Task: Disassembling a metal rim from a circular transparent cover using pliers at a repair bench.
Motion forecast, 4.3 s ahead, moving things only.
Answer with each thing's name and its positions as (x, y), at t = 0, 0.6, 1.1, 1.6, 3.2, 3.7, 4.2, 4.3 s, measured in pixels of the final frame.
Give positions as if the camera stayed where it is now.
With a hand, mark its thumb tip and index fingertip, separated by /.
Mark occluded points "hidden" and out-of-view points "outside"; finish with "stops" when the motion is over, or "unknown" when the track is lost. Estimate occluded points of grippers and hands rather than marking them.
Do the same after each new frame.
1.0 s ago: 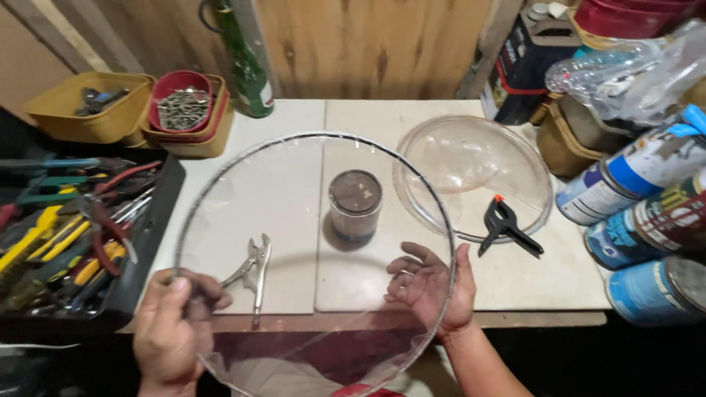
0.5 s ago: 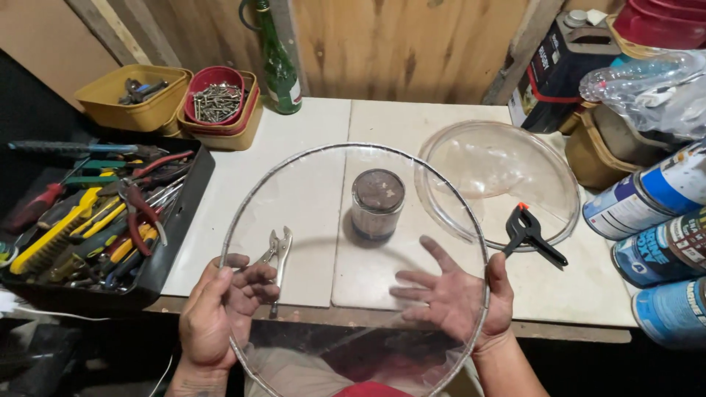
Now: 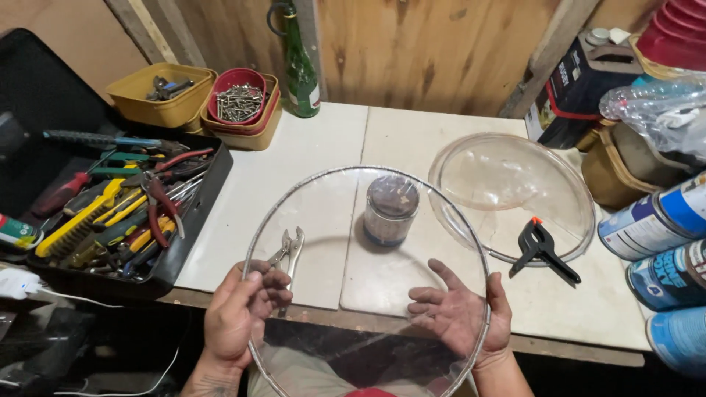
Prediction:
clear round cover with metal rim: (366, 289) (365, 285) (374, 282) (467, 269) hidden hidden hidden (280, 239)
small tin can with rusty lid: (390, 210) (390, 210) (390, 210) (390, 210) (423, 227) outside outside outside
silver locking pliers: (288, 260) (288, 260) (288, 260) (290, 261) (302, 268) stops
left hand: (256, 278)/(267, 270) (260, 288)/(267, 278) (240, 273)/(273, 273) (305, 298)/(290, 263) unknown
right hand: (497, 272)/(431, 264) (500, 282)/(433, 273) (500, 274)/(457, 270) (609, 295)/(561, 283) (406, 247)/(443, 223) outside outside outside

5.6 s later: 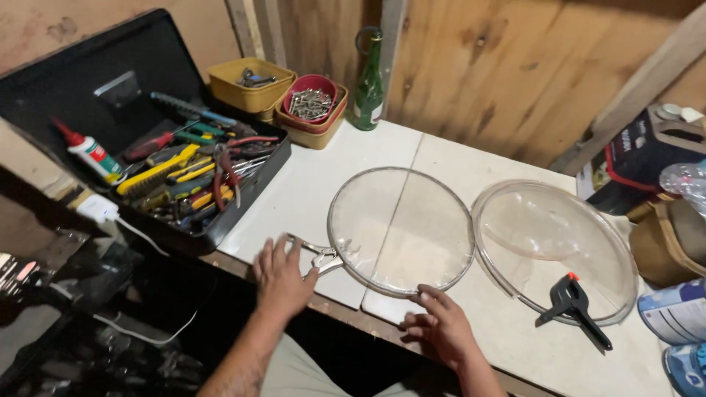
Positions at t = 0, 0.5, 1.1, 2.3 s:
silver locking pliers: (320, 258) (305, 249) stops
left hand: (317, 270)/(303, 245) (312, 271)/(296, 247) (304, 263)/(295, 255) (280, 275)/(288, 258)
right hand: (420, 298)/(417, 289) (432, 300)/(422, 291) (433, 297)/(421, 291) (438, 298)/(423, 291)

